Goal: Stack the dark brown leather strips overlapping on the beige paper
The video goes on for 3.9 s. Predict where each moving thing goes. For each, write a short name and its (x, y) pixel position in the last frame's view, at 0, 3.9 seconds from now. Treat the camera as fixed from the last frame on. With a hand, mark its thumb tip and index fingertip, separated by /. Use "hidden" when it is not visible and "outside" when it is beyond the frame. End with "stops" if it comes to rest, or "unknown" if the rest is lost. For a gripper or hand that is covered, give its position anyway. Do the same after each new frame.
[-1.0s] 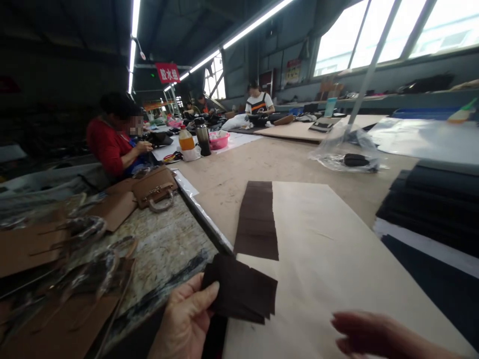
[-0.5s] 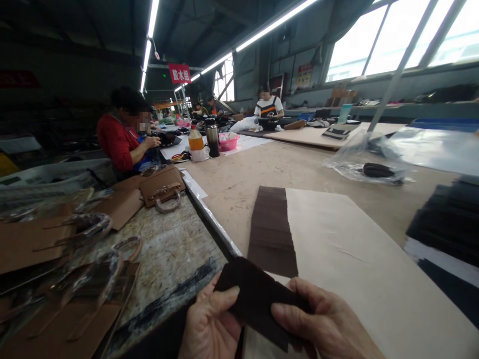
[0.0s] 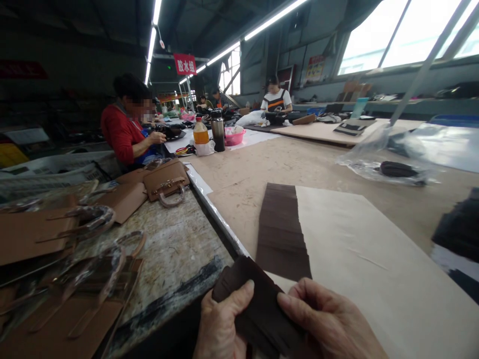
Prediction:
left hand: (254, 280)/(249, 278) (258, 302)/(279, 305)
right hand: (278, 291)/(292, 313) (320, 272)/(314, 265)

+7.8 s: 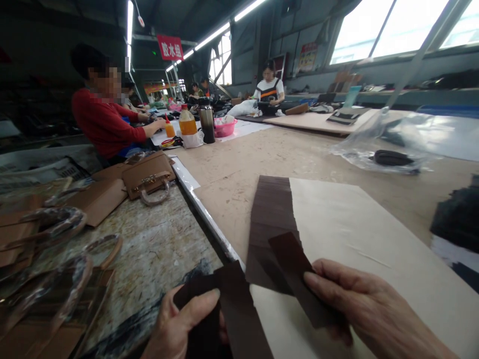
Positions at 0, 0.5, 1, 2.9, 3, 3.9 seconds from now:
bundle of dark brown leather strips: (222, 314) (230, 339) (244, 334) hidden hidden (254, 358)
dark brown leather strip: (303, 280) (281, 288) (279, 283) (282, 287) stops
left hand: (221, 289)/(216, 306) (246, 341)/(255, 351) (259, 336)/(269, 347) unknown
right hand: (299, 279)/(307, 294) (286, 278)/(299, 282) (286, 277)/(295, 278) (312, 281)/(315, 291) (312, 279)/(315, 292) (318, 272)/(321, 281)

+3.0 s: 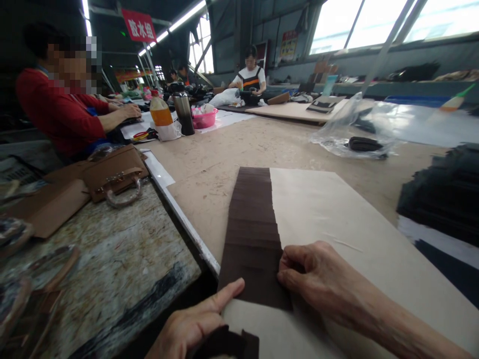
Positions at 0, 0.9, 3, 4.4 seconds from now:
bundle of dark brown leather strips: hidden outside (180, 330) (199, 303)
dark brown leather strip: hidden hidden (254, 327) (255, 298)
right hand: (288, 274)/(290, 287) (294, 266)/(297, 274) (282, 314)/(291, 351) (278, 278)/(289, 300)

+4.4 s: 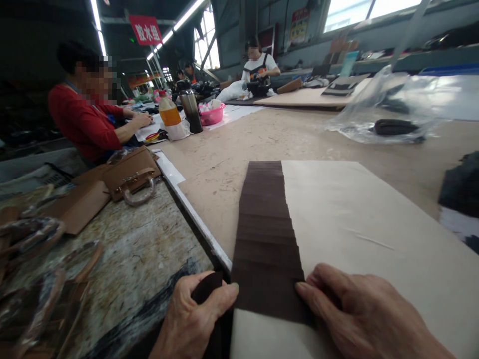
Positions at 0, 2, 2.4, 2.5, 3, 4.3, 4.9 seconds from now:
bundle of dark brown leather strips: (211, 299) hidden (209, 337) (210, 334) (216, 327) (211, 322) (215, 312)
right hand: (293, 276)/(307, 301) (399, 304)/(371, 283) outside/(282, 324) outside/(273, 320) outside/(270, 314) (321, 320)/(299, 313) (268, 272)/(266, 279)

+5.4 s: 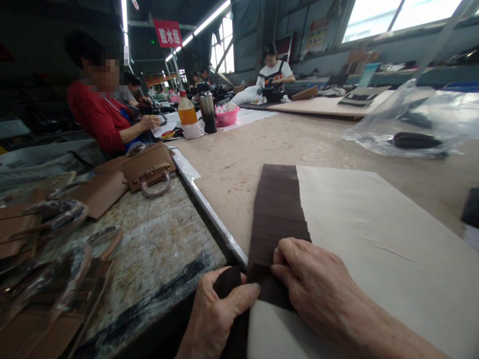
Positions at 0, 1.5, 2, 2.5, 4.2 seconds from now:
bundle of dark brown leather strips: (233, 301) (235, 299) (214, 311) outside (230, 346)
left hand: (254, 283)/(248, 292) (255, 274)/(242, 289) (238, 265)/(233, 282) (235, 333)/(225, 302) (235, 313)/(232, 293)
right hand: (283, 266)/(283, 273) (337, 284)/(309, 273) (384, 330)/(341, 313) unknown

